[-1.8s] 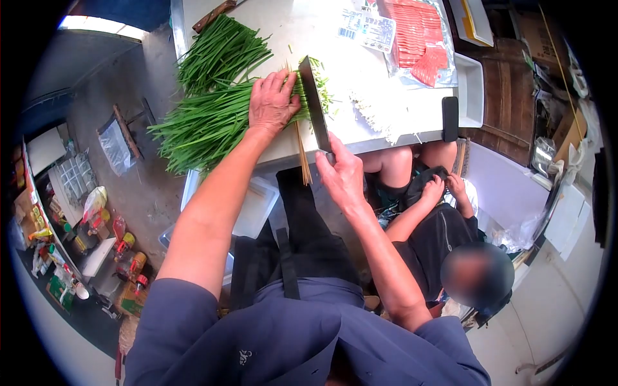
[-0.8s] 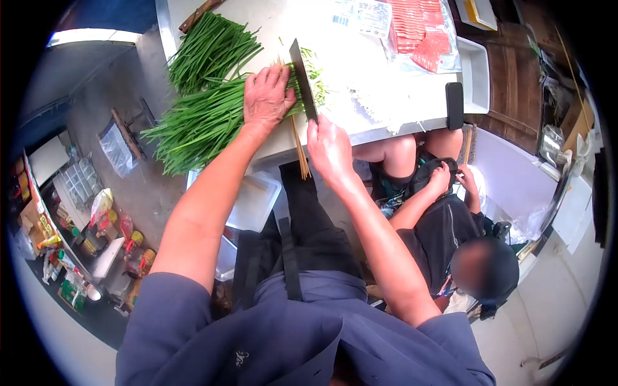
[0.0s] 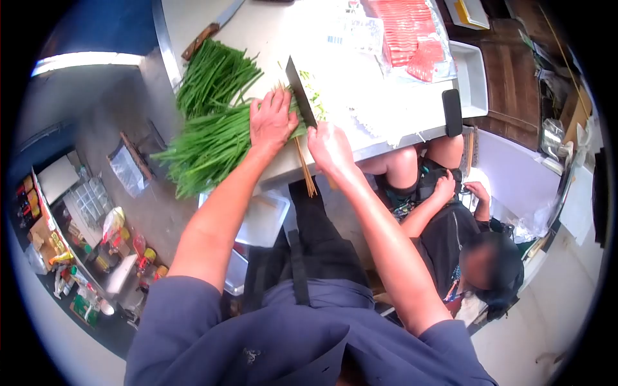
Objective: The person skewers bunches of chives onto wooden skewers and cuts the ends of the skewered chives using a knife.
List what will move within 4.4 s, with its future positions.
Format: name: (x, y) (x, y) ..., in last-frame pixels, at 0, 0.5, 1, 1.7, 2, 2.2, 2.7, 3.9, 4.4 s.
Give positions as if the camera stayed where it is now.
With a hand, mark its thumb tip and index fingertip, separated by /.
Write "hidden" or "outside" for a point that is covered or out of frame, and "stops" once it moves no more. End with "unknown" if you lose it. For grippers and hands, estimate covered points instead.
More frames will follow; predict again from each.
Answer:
cleaver with wooden handle: (302, 96) (304, 101) (302, 103) (300, 96) (301, 108) (301, 106) (301, 106) (320, 109) (308, 115)
right hand: (311, 128)/(315, 136) (311, 134)/(314, 145) (309, 136)/(314, 146) (309, 128)/(312, 133) (311, 143)/(313, 145) (312, 141)/(313, 145) (312, 142)/(312, 145) (325, 144)/(325, 142) (314, 151)/(315, 151)

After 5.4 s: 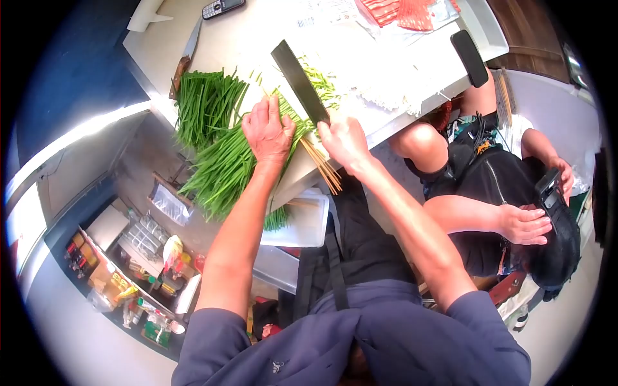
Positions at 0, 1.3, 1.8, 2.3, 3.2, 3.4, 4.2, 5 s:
cleaver with wooden handle: (302, 85) (291, 99) (301, 59) (276, 77) stops
left hand: (286, 116)/(275, 96) (285, 115)/(273, 95) (285, 117)/(274, 97) (285, 116)/(272, 98) (315, 176)/(310, 167) (276, 174)/(287, 166) (238, 168)/(262, 153) (266, 184)/(228, 142)
right hand: (322, 124)/(324, 121) (314, 135)/(318, 134) (318, 95)/(317, 102) (306, 102)/(300, 87) (280, 127)/(271, 102) (236, 159)/(216, 121) (276, 164)/(234, 145) (267, 160)/(234, 145)

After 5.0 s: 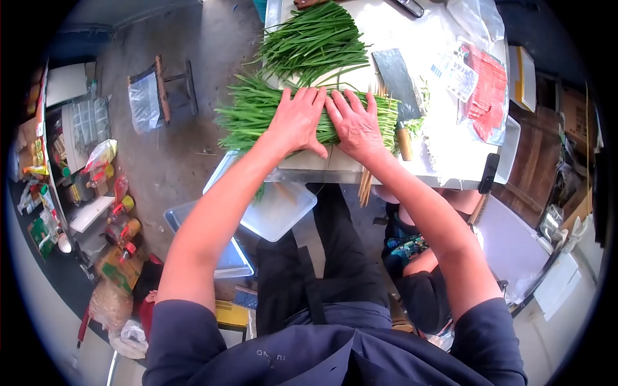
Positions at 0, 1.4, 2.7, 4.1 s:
cleaver with wooden handle: (397, 88) (397, 88) (397, 88) (326, 140)
left hand: (322, 153)/(324, 88) (313, 131)/(317, 90) (293, 128)/(303, 98) (293, 124)/(300, 102)
right hand: (336, 133)/(328, 97) (339, 135)/(329, 98) (391, 137)/(402, 120) (320, 198)/(327, 200)

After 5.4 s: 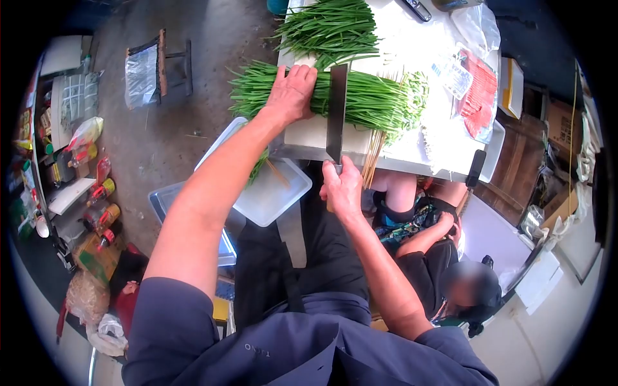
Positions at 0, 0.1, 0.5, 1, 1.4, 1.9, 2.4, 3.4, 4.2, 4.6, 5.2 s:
cleaver with wooden handle: (337, 116) (336, 117) (333, 120) (331, 117) (329, 102) (328, 79) (324, 87) (323, 130) (325, 142) (319, 123) (345, 177)
bunch of chive leaf tips: hidden hidden hidden hidden hidden (273, 87) (273, 87) (264, 121) (266, 117) (268, 117) (290, 46)
left hand: (308, 106)/(314, 77) (308, 104)/(314, 75) (303, 106)/(312, 78) (304, 106)/(313, 76) (304, 109)/(312, 79) (304, 107)/(313, 76) (304, 106)/(312, 80) (298, 115)/(291, 87) (295, 111)/(287, 84) (295, 112)/(289, 83) (317, 51)/(311, 23)
right hand: (326, 161)/(329, 168) (327, 161)/(329, 168) (324, 168)/(327, 177) (321, 164)/(324, 172) (322, 146)/(322, 155) (321, 119)/(322, 127) (319, 130)/(318, 140) (328, 171)/(328, 177) (335, 181)/(337, 185) (325, 165)/(327, 168) (354, 222)/(359, 224)

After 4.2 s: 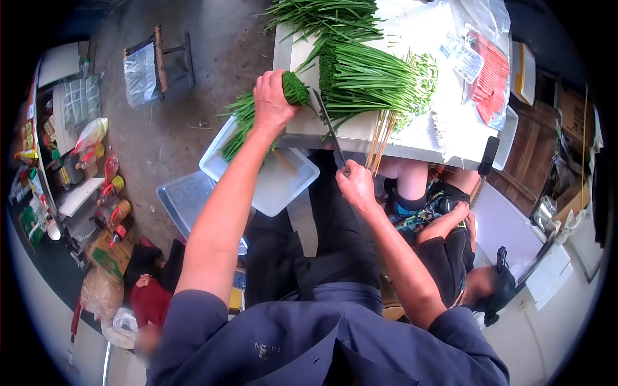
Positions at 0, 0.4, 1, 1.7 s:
cleaver with wooden handle: (329, 130) (322, 111) (346, 169) (435, 83)
bunch of chive leaf tips: (265, 108) (267, 108) (285, 33) (319, 7)
left hand: (296, 99)/(285, 72) (296, 100)/(287, 71) (315, 36)/(306, 7) (352, 18)/outside
right hand: (341, 171)/(344, 174) (330, 154)/(332, 157) (360, 214)/(365, 216) (436, 138)/(441, 140)

